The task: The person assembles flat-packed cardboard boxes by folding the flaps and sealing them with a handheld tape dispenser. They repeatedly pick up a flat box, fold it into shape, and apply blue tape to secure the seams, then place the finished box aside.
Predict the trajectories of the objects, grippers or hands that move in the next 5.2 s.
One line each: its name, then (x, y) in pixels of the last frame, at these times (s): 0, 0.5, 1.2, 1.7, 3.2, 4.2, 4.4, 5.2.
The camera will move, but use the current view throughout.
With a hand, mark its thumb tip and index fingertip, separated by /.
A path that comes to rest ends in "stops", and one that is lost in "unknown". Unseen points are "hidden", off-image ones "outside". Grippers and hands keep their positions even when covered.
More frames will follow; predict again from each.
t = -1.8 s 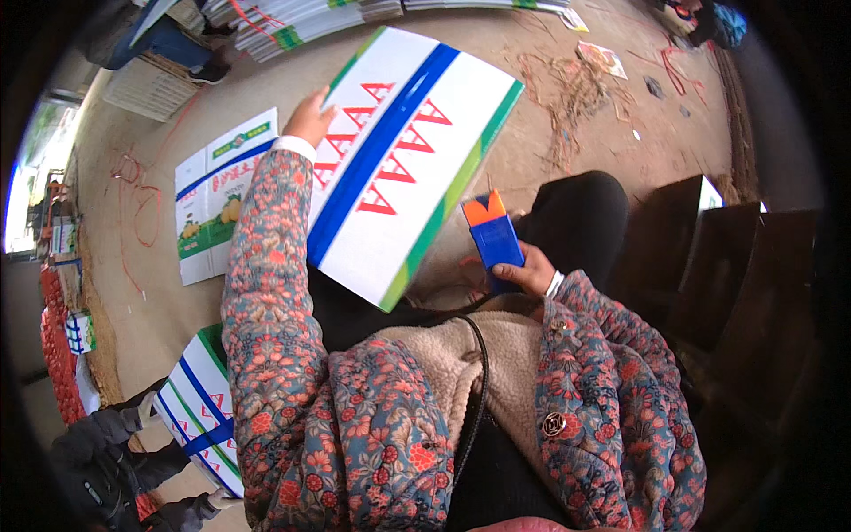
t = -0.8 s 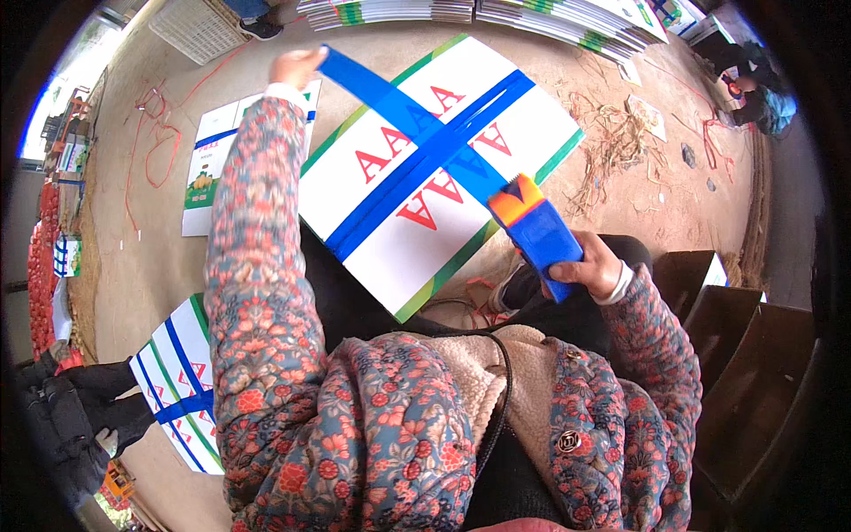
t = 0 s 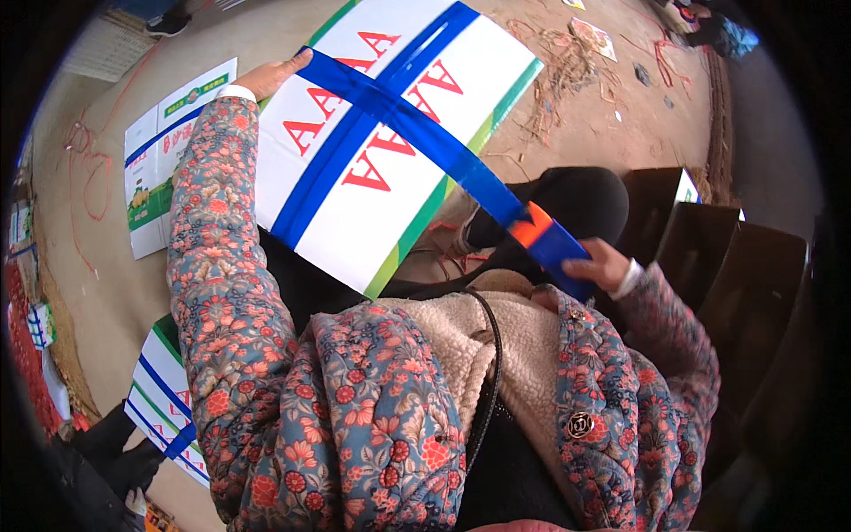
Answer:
blue and orange tape dispenser: (551, 246) (467, 215) (466, 134) (462, 77) (392, 19) (364, 30) (332, 20) (168, 90)
white and green potato carton: (386, 140) (379, 126) (422, 133) (332, 81) (272, 82) (215, 89) (211, 93) (248, 268)
white and green potato carton: (162, 160) (162, 160) (162, 160) (162, 160) (194, 171) (89, 134) (61, 152) (180, 202)
left hand: (310, 59)/(290, 66) (295, 73)/(290, 90) (354, 127)/(336, 100) (256, 180)/(235, 150) (262, 214)/(267, 223) (75, 224)/(76, 217) (86, 254)/(84, 246) (243, 278)/(278, 294)
right hand: (554, 264)/(549, 259) (460, 185)/(453, 198) (462, 138)/(455, 141) (427, 83)/(430, 85) (365, 59)/(361, 48) (347, 68)/(345, 48) (326, 62)/(329, 31) (145, 175)/(181, 127)

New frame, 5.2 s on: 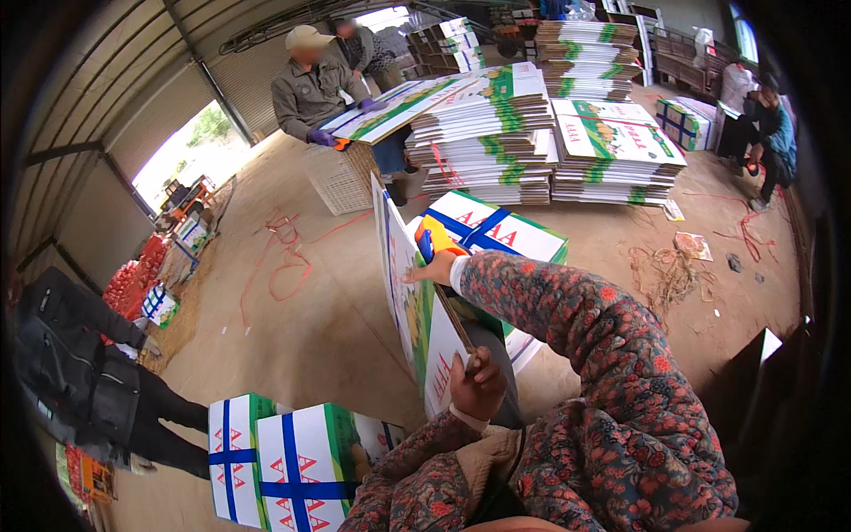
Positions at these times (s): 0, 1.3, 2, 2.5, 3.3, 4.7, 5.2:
blue and orange tape dispenser: (436, 242) hidden hidden hidden hidden (528, 431) (582, 388)
white and green potato carton: (419, 306) (683, 308) (670, 367) (658, 354) (613, 319) (568, 303) (557, 311)
left hand: (448, 356)/(474, 363) (586, 353)/(604, 344) (618, 361)/(634, 357) (620, 361)/(630, 357) (532, 327)/(537, 317) (541, 310)/(527, 312) (517, 324)/(510, 325)
right hand: (408, 278)/(431, 269) (709, 390)/(709, 358) (700, 412)/(688, 392) (698, 396)/(684, 383) (626, 358)/(608, 349) (539, 394)/(517, 412) (607, 422)/(587, 401)

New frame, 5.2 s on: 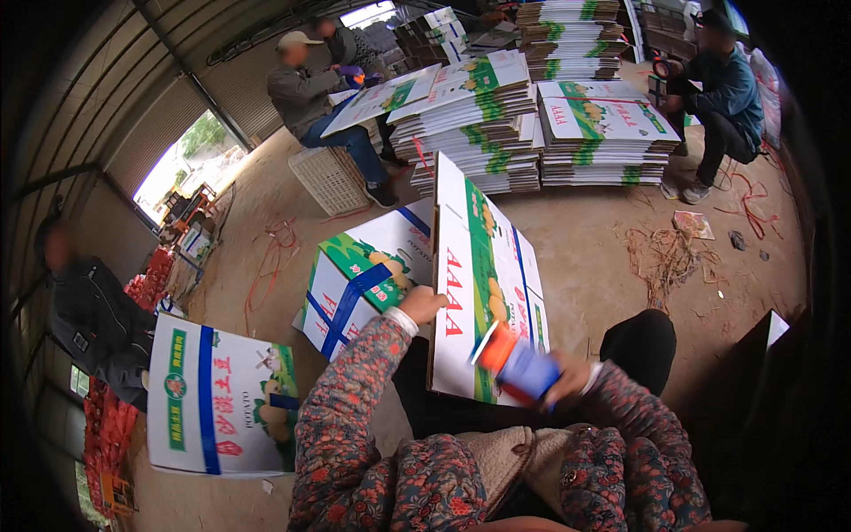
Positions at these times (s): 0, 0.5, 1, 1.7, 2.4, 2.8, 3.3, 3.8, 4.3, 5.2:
blue and orange tape dispenser: (516, 364) (559, 223) (566, 207) (642, 165) (582, 167) (579, 175) (578, 171) (500, 206) (517, 205) (546, 243)
white and green potato carton: (485, 279) (526, 255) (532, 256) (546, 237) (503, 241) (497, 255) (501, 258) (484, 275) (474, 277) (493, 276)
left hand: (446, 296)/(444, 299) (543, 279)/(528, 287) (514, 206)/(519, 217) (450, 250)/(457, 241) (459, 316)/(434, 317) (491, 303)/(486, 292) (479, 176)/(471, 180) (461, 207)/(466, 209) (383, 192)/(379, 194) (496, 203)/(488, 192)
right hand: (542, 404)/(523, 380) (529, 245)/(548, 245) (535, 230)/(553, 240) (609, 189)/(627, 196) (556, 188)/(575, 189) (548, 190)/(566, 193) (551, 190)/(559, 190) (491, 225)/(509, 208) (498, 228)/(517, 218) (525, 272)/(532, 257)

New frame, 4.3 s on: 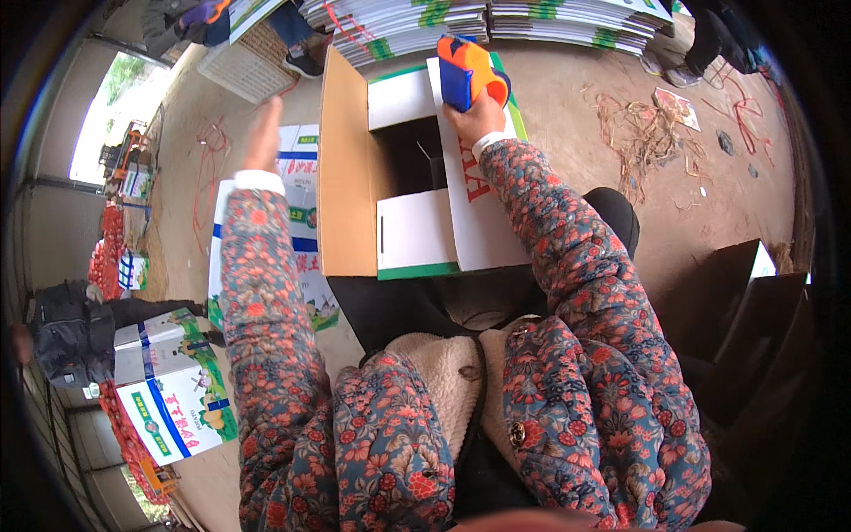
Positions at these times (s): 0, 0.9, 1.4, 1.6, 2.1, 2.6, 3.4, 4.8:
blue and orange tape dispenser: (469, 74) (511, 126) (590, 213) (582, 200) (567, 186) (426, 185) (437, 187) (424, 178)
white and green potato carton: (419, 166) (443, 161) (457, 186) (446, 208) (440, 205) (448, 213) (422, 204) (422, 204)
left hand: (278, 92)/(279, 91) (442, 68)/(430, 54) (405, 74)/(398, 73) (369, 113)/(359, 114) (371, 114)/(356, 110) (374, 113)/(360, 114) (374, 155)/(407, 165) (326, 94)/(325, 103)
right hand: (444, 105)/(469, 90) (484, 168)/(492, 147) (570, 217)/(566, 196) (544, 218)/(548, 189) (539, 210)/(536, 179) (437, 210)/(444, 210) (446, 194)/(444, 191) (423, 187)/(430, 193)

